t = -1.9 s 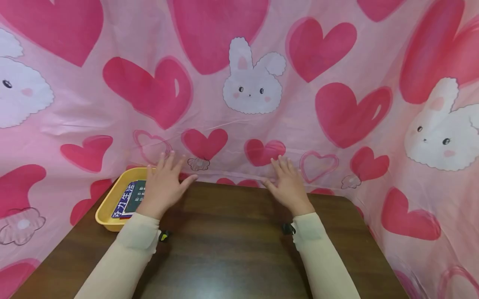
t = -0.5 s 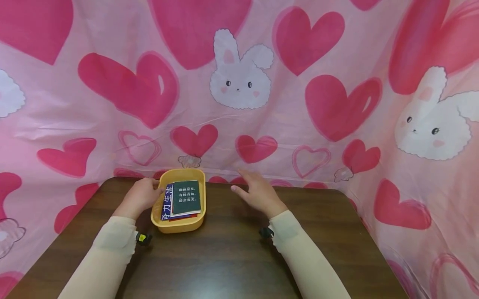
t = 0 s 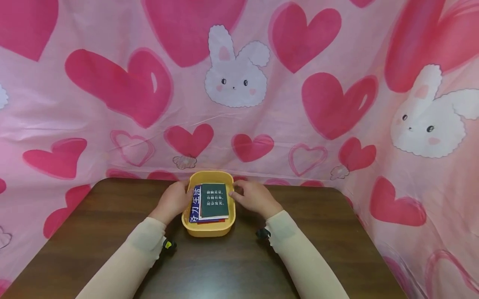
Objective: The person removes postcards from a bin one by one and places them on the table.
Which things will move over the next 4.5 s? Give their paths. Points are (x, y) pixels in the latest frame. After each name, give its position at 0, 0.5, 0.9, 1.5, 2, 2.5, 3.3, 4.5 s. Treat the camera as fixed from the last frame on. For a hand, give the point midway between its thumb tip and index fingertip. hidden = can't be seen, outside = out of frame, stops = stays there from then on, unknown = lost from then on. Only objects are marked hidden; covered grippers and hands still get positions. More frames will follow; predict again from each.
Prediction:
dark green postcard: (214, 200) (220, 203) (220, 203) (220, 203) (216, 206) (222, 196) (256, 191) (252, 205)
right hand: (230, 192) (233, 195) (221, 191) (217, 197) (219, 200) (224, 181) (262, 179) (256, 197)

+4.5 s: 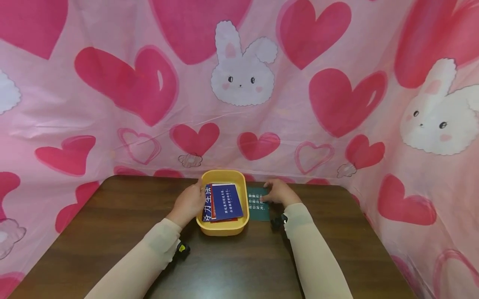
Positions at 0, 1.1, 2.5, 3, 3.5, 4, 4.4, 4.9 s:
blue postcard with small white text: (228, 201) (228, 201) (220, 208) (221, 206) (226, 197) (235, 188) (251, 184) (266, 189)
right hand: (262, 195) (248, 182) (221, 198) (223, 194) (226, 182) (238, 171) (254, 170) (270, 178)

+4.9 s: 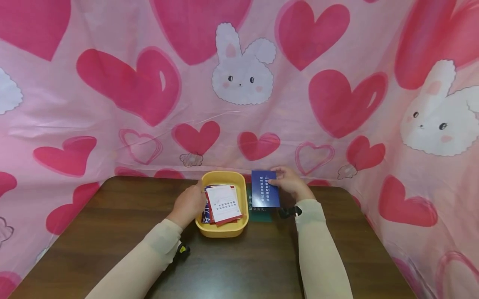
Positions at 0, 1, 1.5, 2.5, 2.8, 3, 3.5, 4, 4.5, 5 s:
blue postcard with small white text: (265, 189) (247, 188) (247, 192) (226, 182) stops
white postcard with dark text: (224, 203) (224, 203) (224, 203) (224, 203) (224, 203) (224, 203) (224, 203) (220, 198) (220, 200) (222, 191)
right hand: (269, 178) (261, 190) (261, 193) (260, 183) (252, 178) (241, 176) (220, 180) (218, 190) (219, 192) (221, 178)

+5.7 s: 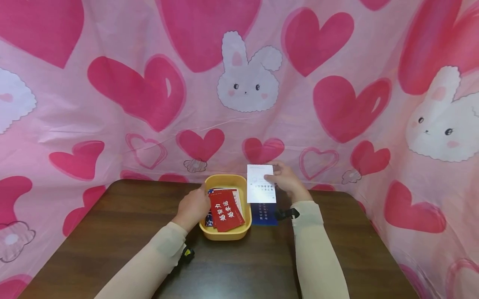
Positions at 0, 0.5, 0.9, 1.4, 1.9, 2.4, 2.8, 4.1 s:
white postcard with dark text: (261, 184) (269, 199) (267, 206) (266, 208) (266, 209) (265, 209) (264, 209) (254, 209)
right hand: (266, 171) (271, 189) (270, 198) (271, 201) (271, 202) (271, 200) (271, 194) (220, 197)

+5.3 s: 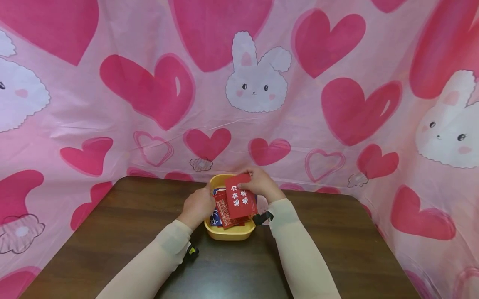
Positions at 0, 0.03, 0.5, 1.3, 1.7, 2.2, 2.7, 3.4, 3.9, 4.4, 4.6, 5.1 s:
red postcard with large white characters: (240, 196) (242, 195) (268, 190) (276, 203) (275, 207) (275, 210) stops
left hand: (211, 192) (211, 192) (210, 192) (210, 193) (211, 192) (211, 191) (212, 188) (213, 199) stops
right hand: (238, 182) (240, 181) (267, 177) (274, 193) (274, 200) (275, 202) (274, 200) (268, 185) (241, 185) (224, 198) (225, 200) (224, 203)

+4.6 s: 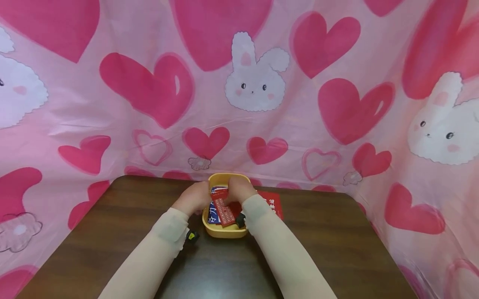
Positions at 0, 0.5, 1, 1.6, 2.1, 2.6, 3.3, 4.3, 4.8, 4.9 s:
red postcard with small ornate text: (227, 208) (226, 208) (227, 208) (228, 208) (228, 205) (232, 198) (263, 188) (273, 205) stops
left hand: (213, 200) (211, 200) (209, 201) (210, 201) (211, 200) (207, 199) (213, 198) (211, 189) (208, 189) (207, 190)
right hand: (223, 199) (223, 201) (223, 201) (222, 200) (223, 199) (227, 185) (262, 175) (276, 194) stops

